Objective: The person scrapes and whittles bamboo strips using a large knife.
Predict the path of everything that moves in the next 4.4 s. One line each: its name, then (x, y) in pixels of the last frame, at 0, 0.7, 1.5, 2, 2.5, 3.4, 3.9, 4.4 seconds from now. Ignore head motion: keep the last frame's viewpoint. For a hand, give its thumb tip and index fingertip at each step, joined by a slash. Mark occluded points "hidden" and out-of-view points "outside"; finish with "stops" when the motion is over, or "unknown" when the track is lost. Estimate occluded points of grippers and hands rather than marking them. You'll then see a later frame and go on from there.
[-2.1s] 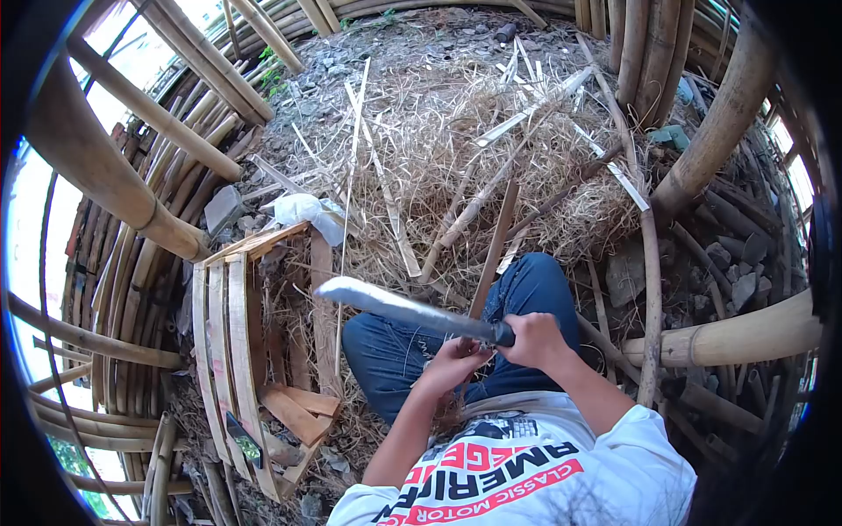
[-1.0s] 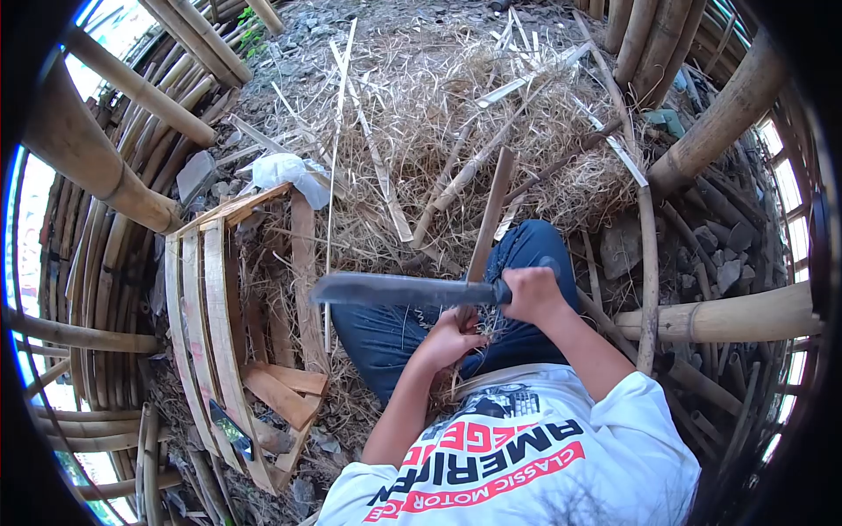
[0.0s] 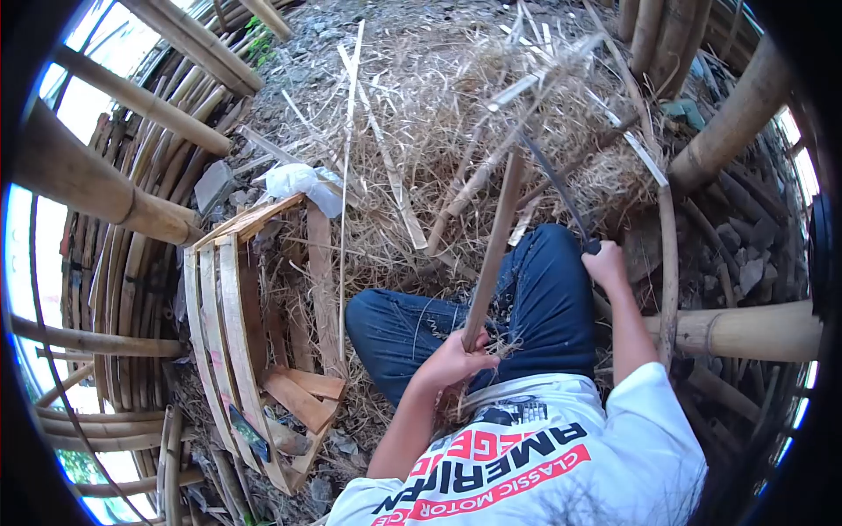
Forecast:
large steel machete with black handle: (562, 191) (441, 285) (505, 202) (526, 173) (566, 200) (431, 324) (432, 302) (455, 253)
flat brown bamboo strip: (493, 256) (526, 264) (518, 290) (512, 279) (526, 260) (512, 264) (500, 265) (504, 273)
left hand: (500, 361)/(477, 347) (524, 348)/(503, 347) (513, 364)/(493, 361) (509, 364)/(490, 362) (522, 354)/(502, 350) (509, 353)/(501, 339) (508, 343)/(488, 339) (514, 346)/(487, 352)
right hand: (590, 253)/(594, 254) (527, 316)/(536, 305) (563, 252)/(569, 249) (564, 229)/(568, 229) (577, 282)/(582, 287) (522, 341)/(527, 328) (518, 318)/(524, 307) (534, 283)/(540, 274)

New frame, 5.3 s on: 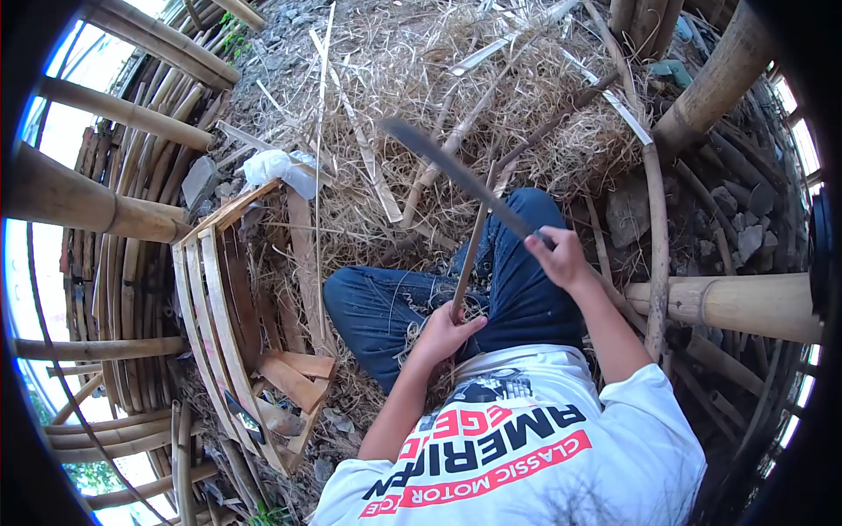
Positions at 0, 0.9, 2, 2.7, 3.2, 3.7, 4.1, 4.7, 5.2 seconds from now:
large steel machete with black handle: (471, 184) (404, 288) (425, 226) (407, 308) (402, 259) (404, 225) (407, 210) (457, 121) (474, 129)
flat brown bamboo strip: (472, 247) (486, 242) (487, 245) (494, 250) (471, 252) (459, 252) (455, 253) (476, 260) (427, 238)
left hand: (486, 319)/(460, 322) (486, 327)/(466, 323) (487, 332)/(465, 326) (487, 332)/(478, 313) (477, 337)/(458, 334) (470, 335)/(452, 331) (466, 336)/(448, 332) (471, 356)/(454, 350) (450, 331)/(429, 328)
right hand: (523, 243)/(540, 248) (477, 307)/(506, 307) (496, 283)/(512, 269) (497, 320)/(503, 305) (494, 290)/(501, 276) (489, 266)/(498, 257) (486, 253)/(495, 244) (491, 187)/(501, 194) (509, 200)/(517, 201)

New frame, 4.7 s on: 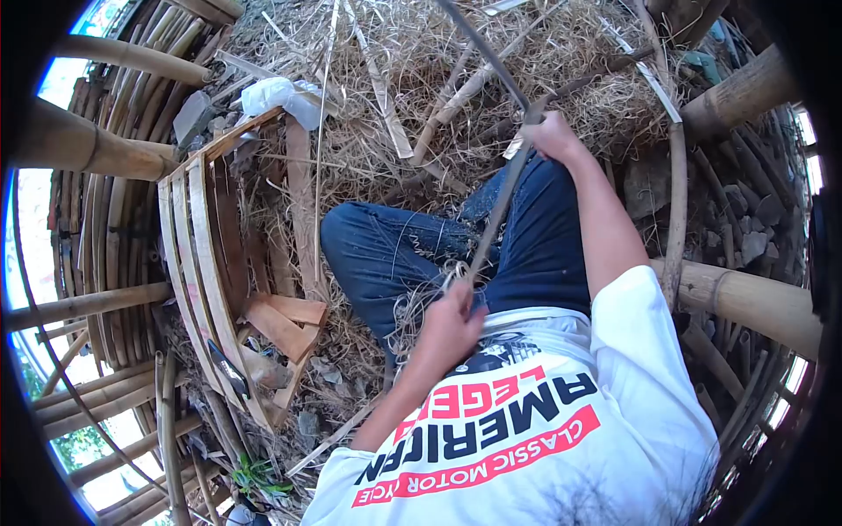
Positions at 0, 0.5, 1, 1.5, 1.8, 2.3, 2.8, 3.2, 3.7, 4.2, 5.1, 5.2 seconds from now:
large steel machete with black handle: (489, 57) (506, 69) (408, 206) (408, 211) (436, 162) (484, 110) (525, 89) (548, 98) (425, 211) (477, 159) (469, 169) (501, 143)
flat brown bamboo strip: (501, 204) (447, 174) (488, 182) (491, 191) (491, 201) (501, 209) (520, 205) (480, 181) (484, 197) (506, 223) (489, 212) (496, 223)
left hand: (486, 311)/(467, 302) (465, 280)/(441, 275) (485, 272)/(465, 271) (482, 279)/(466, 273) (481, 289)/(466, 282) (481, 300)/(467, 292) (485, 299)/(470, 290) (468, 270)/(452, 263) (469, 267)/(462, 259) (473, 284)/(465, 282) (468, 271)/(459, 274) (468, 279)/(459, 281)
right hand: (519, 131)/(528, 140) (537, 147)/(544, 150) (494, 266)/(508, 258) (495, 254)/(505, 247) (513, 211)/(523, 208) (540, 170)/(547, 167) (548, 152)/(556, 163) (562, 199)/(567, 210) (493, 269)/(502, 263) (532, 222)/(540, 220) (532, 226)/(541, 222) (554, 206)/(563, 203)

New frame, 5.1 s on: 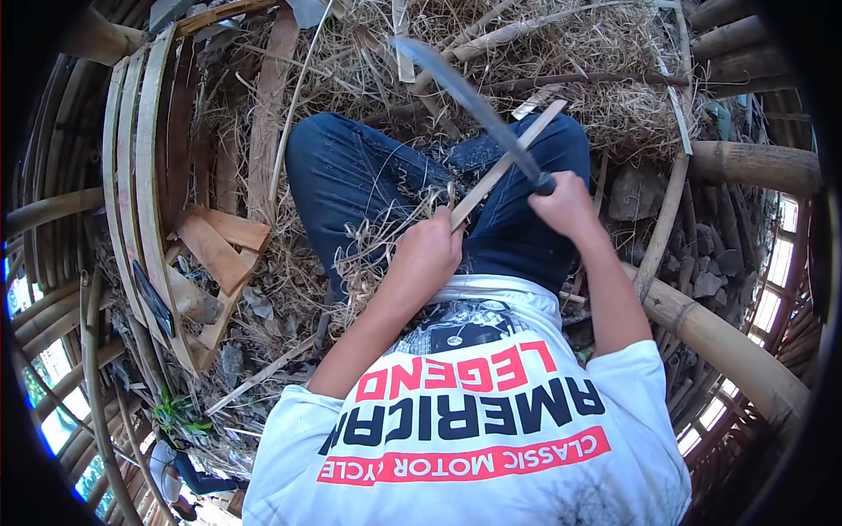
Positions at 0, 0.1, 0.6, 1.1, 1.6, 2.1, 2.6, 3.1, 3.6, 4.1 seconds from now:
large steel machete with black handle: (484, 114) (523, 101) (455, 145) (441, 135) (510, 90) (578, 103) (629, 87) (443, 156) (471, 144) hidden
flat brown bamboo strip: (501, 167) (505, 181) (505, 167) (499, 157) (495, 177) (534, 134) (531, 124) (536, 139) (525, 157) (519, 154)
left hand: (461, 225)/(447, 225) (459, 235)/(445, 233) (463, 222)/(451, 223) (462, 217)/(450, 214) (454, 237)/(441, 235) (463, 220)/(456, 202) (492, 203)/(489, 212) (508, 236)/(482, 233) (489, 242)/(468, 230) (487, 243)/(465, 230)
right hand: (536, 196)/(543, 195) (559, 183)/(566, 182) (521, 224)/(528, 222) (523, 209)/(533, 209) (556, 180)/(565, 183) (593, 178)/(598, 189) (596, 172)/(600, 176) (523, 246)/(535, 222) (542, 226)/(559, 218) unknown

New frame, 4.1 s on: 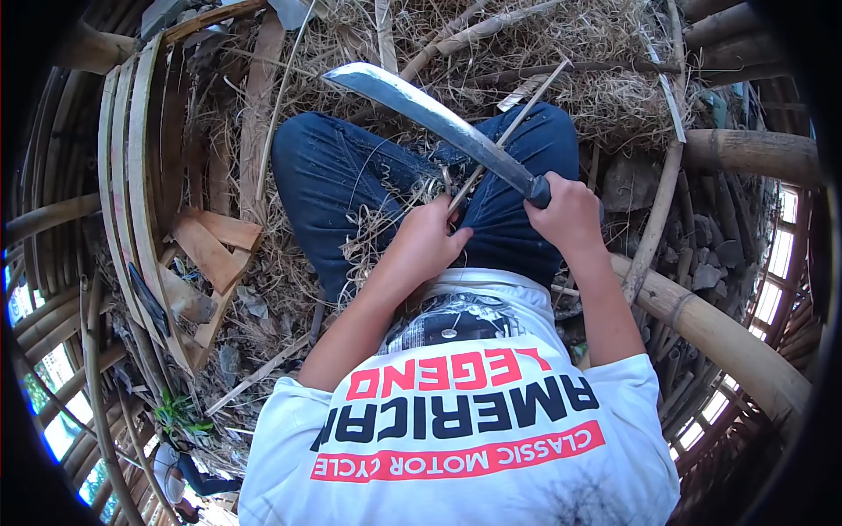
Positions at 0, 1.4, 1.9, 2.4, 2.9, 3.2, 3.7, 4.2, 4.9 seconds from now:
large steel machete with black handle: hidden (585, 86) (444, 122) (416, 152) (531, 75) (552, 58) (599, 78) (575, 116) (410, 171)
flat brown bamboo strip: (500, 145) (501, 143) (508, 134) (509, 138) (507, 163) (500, 165) (504, 114) (525, 121) (509, 145)
left hand: (470, 235)/(447, 223) (460, 244)/(433, 235) (474, 240)/(448, 225) (475, 246)/(455, 226) (469, 269)/(454, 242) (460, 273)/(445, 248) (471, 253)/(447, 225) (484, 213)/(468, 223) (466, 246)/(451, 237)

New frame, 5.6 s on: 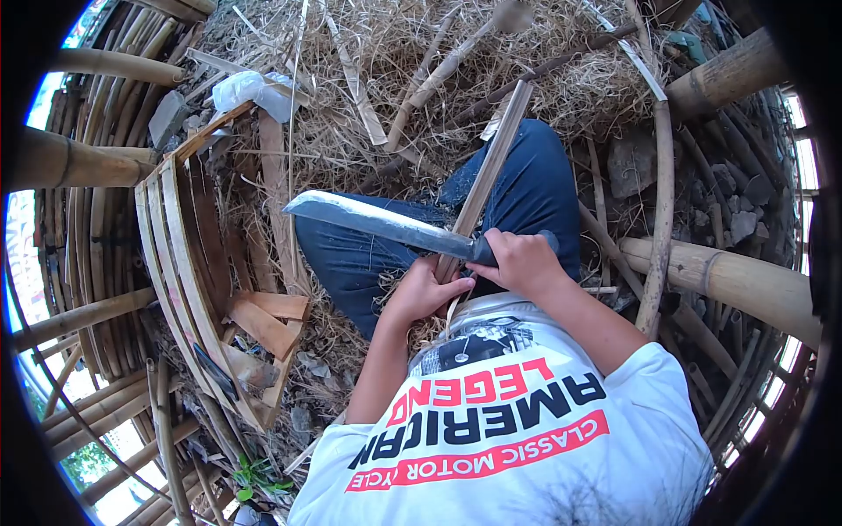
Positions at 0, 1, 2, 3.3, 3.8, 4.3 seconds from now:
large steel machete with black handle: (397, 229) (462, 147) (534, 86) (378, 217) (386, 220) (441, 123)
flat brown bamboo strip: (484, 181) (480, 204) (475, 209) (456, 128) (464, 146) (456, 187)
left hand: (474, 282)/(457, 272) (467, 301)/(445, 297) (446, 307)/(439, 320) (467, 254)/(448, 265) (462, 266)/(439, 277) (456, 298)/(430, 305)
right hand: (472, 267)/(497, 247) (522, 200)/(549, 191) (557, 136)/(579, 143) (476, 252)/(506, 223) (487, 245)/(517, 219) (521, 180)/(552, 165)

